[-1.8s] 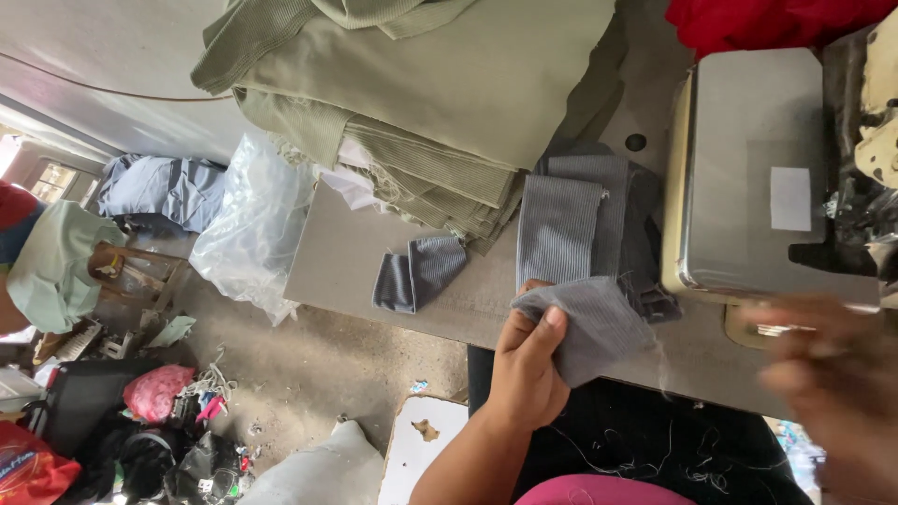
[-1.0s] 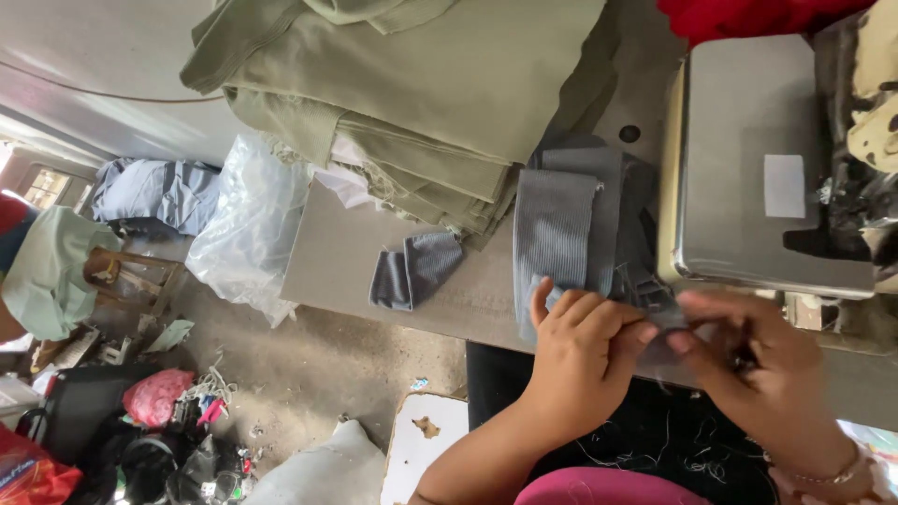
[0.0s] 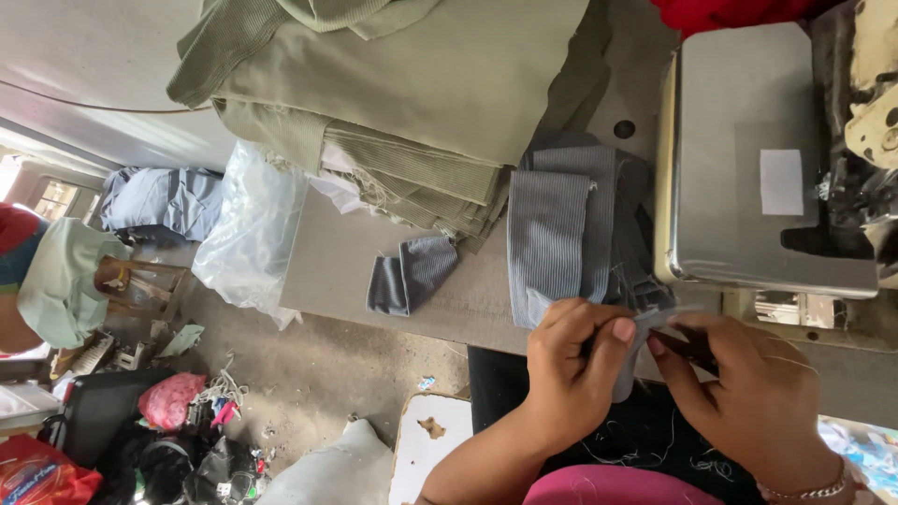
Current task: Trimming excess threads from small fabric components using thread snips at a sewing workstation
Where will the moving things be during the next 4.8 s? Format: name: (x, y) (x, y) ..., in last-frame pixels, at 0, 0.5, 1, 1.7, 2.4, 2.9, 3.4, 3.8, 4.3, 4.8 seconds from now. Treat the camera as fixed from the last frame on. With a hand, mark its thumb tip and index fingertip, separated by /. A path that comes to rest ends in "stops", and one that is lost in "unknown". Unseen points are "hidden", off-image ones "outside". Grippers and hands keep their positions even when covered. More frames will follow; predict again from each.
gray ribbed fabric strip: (638, 339) (638, 347) (639, 350) (659, 401) (631, 367) (641, 368) (628, 362) (635, 374) (629, 364) (633, 363)
dark green thread snips: (693, 348) (690, 350) (690, 352) (743, 373) (690, 352) (730, 387) (688, 356) (693, 360) (686, 354) (735, 368)
left hand: (625, 322)/(632, 329) (625, 325)/(631, 335) (628, 328)/(635, 335) (654, 354)/(654, 368) (619, 328)/(622, 338) (622, 324)/(624, 341) stops
right hand: (657, 344)/(672, 328) (656, 344)/(668, 329) (658, 345)/(668, 331) (681, 374)/(686, 367) (667, 354)/(676, 337) (676, 377)/(699, 359) (660, 354)/(671, 340) (661, 360)/(670, 340) (660, 353)/(670, 336) (679, 364)/(691, 343)

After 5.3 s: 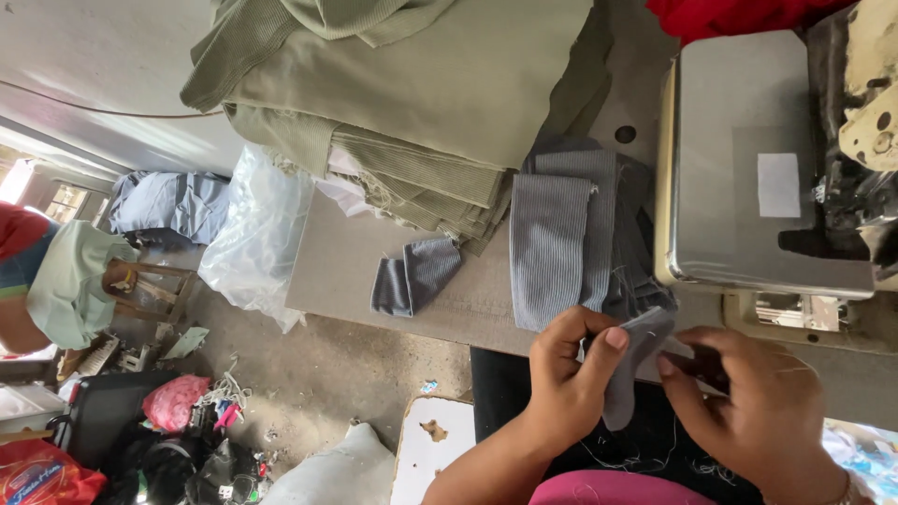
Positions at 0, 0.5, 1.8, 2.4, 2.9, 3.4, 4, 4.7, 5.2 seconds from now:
gray ribbed fabric strip: (631, 358) (630, 366) (640, 368) (635, 368) (636, 370) (641, 342) (640, 367) (635, 368) (664, 368)
dark green thread snips: (702, 366) (689, 361) (689, 362) (689, 363) (688, 364) (755, 389) (694, 368) (690, 361) (711, 394)
left hand: (618, 329)/(616, 346) (622, 334)/(620, 349) (632, 340)/(632, 356) (625, 339)/(625, 353) (628, 342)/(630, 357) (631, 333)/(627, 347) (625, 338)/(623, 352) (625, 339)/(626, 351) (648, 351)/(650, 362)
right hand: (667, 362)/(684, 335) (660, 354)/(671, 334) (662, 358)/(669, 340) (663, 358)/(671, 339) (662, 363)/(667, 344) (699, 386)/(718, 344) (668, 364)/(673, 344) (670, 354)/(671, 337) (671, 378)/(693, 370)

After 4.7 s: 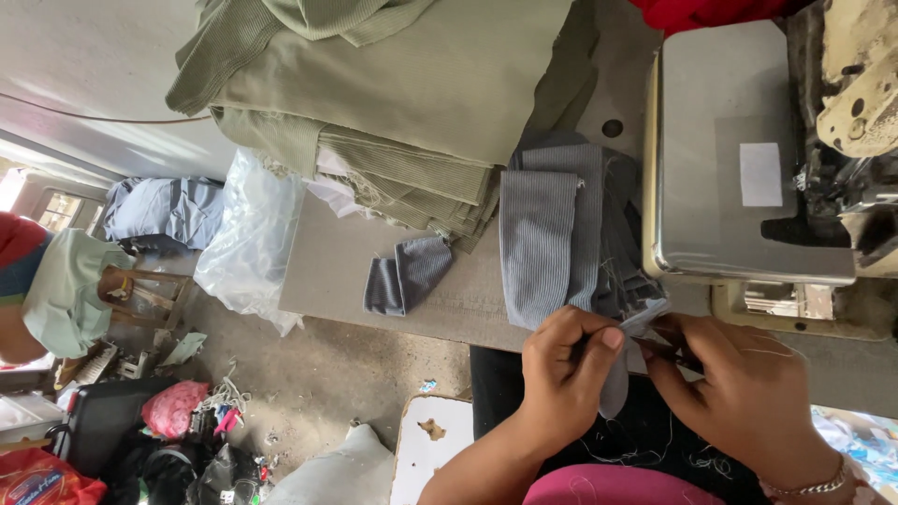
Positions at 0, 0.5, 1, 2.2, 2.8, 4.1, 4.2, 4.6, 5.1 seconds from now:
gray ribbed fabric strip: (623, 359) (652, 358) (647, 360) (633, 354) (633, 355) (637, 354) (637, 354) (640, 364) (643, 344)
dark green thread snips: (678, 351) (699, 383) (728, 351) (681, 357) (681, 357) (681, 360) (682, 360) (683, 372) (734, 380)
left hand: (612, 330)/(613, 343) (635, 342)/(637, 353) (635, 336)/(635, 344) (618, 331)/(617, 346) (618, 329)/(617, 347) (619, 333)/(618, 350) (618, 333)/(617, 351) (628, 333)/(626, 357) (612, 314)/(608, 333)
right hand: (658, 344)/(659, 327) (660, 369)/(681, 360) (683, 358)/(691, 298) (665, 354)/(670, 337) (660, 355)/(669, 337) (661, 356)/(667, 337) (661, 355)/(669, 338) (655, 361)/(664, 349) (679, 374)/(683, 340)

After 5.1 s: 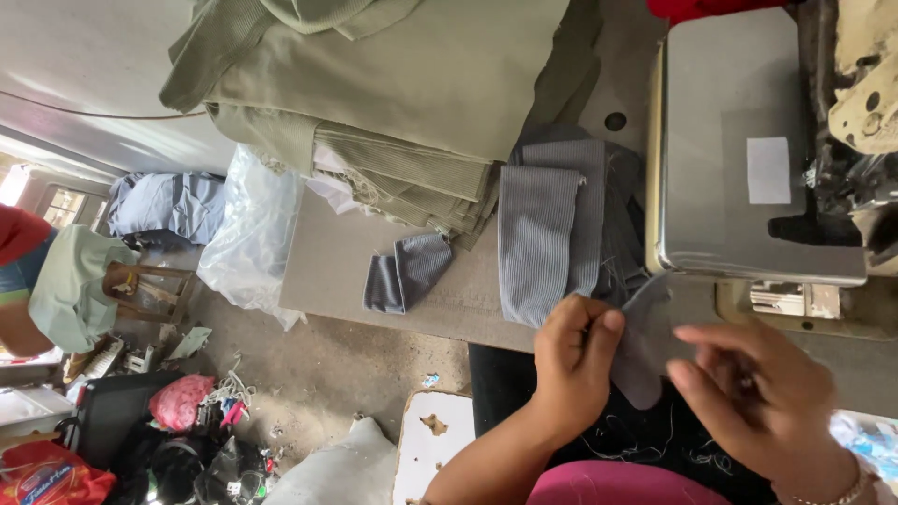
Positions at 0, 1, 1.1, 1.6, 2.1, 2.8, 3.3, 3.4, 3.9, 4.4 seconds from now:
gray ribbed fabric strip: (645, 344) (671, 393) (669, 392) (684, 395) (667, 391) (686, 361) (679, 362) (689, 358) (635, 394) (637, 378)
dark green thread snips: (738, 382) (776, 337) (780, 345) (835, 384) (778, 360) (805, 365) (822, 367) (773, 387) (708, 383) (692, 361)
left hand: (613, 313)/(609, 333) (679, 391)/(655, 374) (678, 396)/(657, 378) (674, 381)/(661, 365) (650, 366)/(639, 350) (635, 367)/(616, 357) (606, 357)/(587, 336) (632, 368)/(612, 348) (608, 371)/(602, 367) (583, 404)/(569, 327)
right hand: (681, 375)/(686, 340) (735, 356)/(725, 369) (738, 366)/(728, 373) (813, 354)/(858, 367) (720, 372)/(709, 394) (789, 363)/(779, 371) (864, 354)/(882, 377) (837, 404)/(799, 396) (659, 417)/(624, 313) (647, 382)/(646, 369)

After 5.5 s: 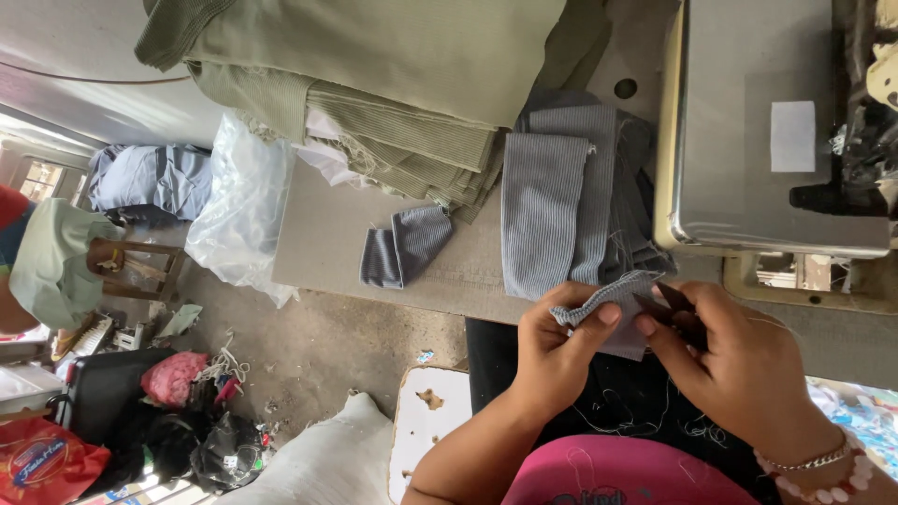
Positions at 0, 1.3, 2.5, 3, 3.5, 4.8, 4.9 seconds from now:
gray ribbed fabric strip: (617, 303) (612, 305) (617, 300) (617, 299) (622, 303) (633, 310) (640, 318)
dark green thread snips: (676, 317) (671, 325) (676, 319) (676, 317) (676, 316) (720, 324) (743, 318)
left hand: (615, 308)/(613, 308) (623, 308)/(619, 313) (629, 308)/(623, 308) (630, 306)/(624, 307) (631, 305)/(626, 300) (641, 316)/(632, 309) (648, 319)/(634, 315)
right hand: (649, 328)/(667, 295) (641, 334)/(656, 319) (653, 321)/(674, 296) (653, 320)/(675, 295) (653, 321)/(669, 295) (680, 324)/(672, 334) (701, 328)/(689, 335)

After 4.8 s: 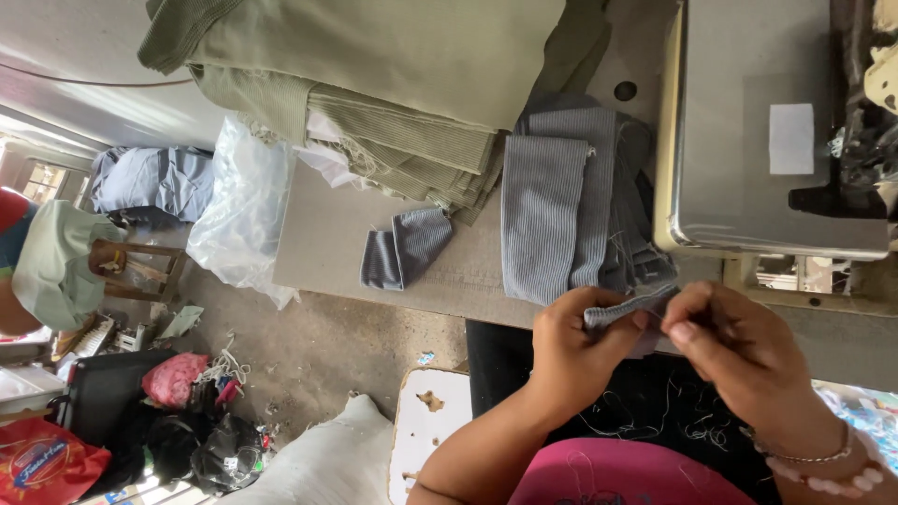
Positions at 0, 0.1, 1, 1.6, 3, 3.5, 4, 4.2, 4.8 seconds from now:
gray ribbed fabric strip: (631, 311) (638, 320) (572, 204) (602, 304) (537, 211) stops
dark green thread snips: (718, 325) (741, 320) (756, 334) (704, 307) (712, 308) stops
small folded gray ribbed cuff: (404, 248) (404, 248) (404, 248) (404, 248) (404, 248) (404, 248) (424, 235) (398, 254) (656, 399)
left hand: (639, 317)/(630, 311) (646, 320)/(633, 317) (576, 194)/(573, 179) (567, 319)/(577, 347) (543, 166)/(490, 117) (384, 231)/(368, 218) (404, 233)/(398, 233) (375, 265)/(365, 264) (632, 380)/(623, 369)
right hand: (678, 325)/(670, 335) (699, 329)/(686, 336) (723, 339)/(733, 285) (700, 340)/(700, 297) unknown

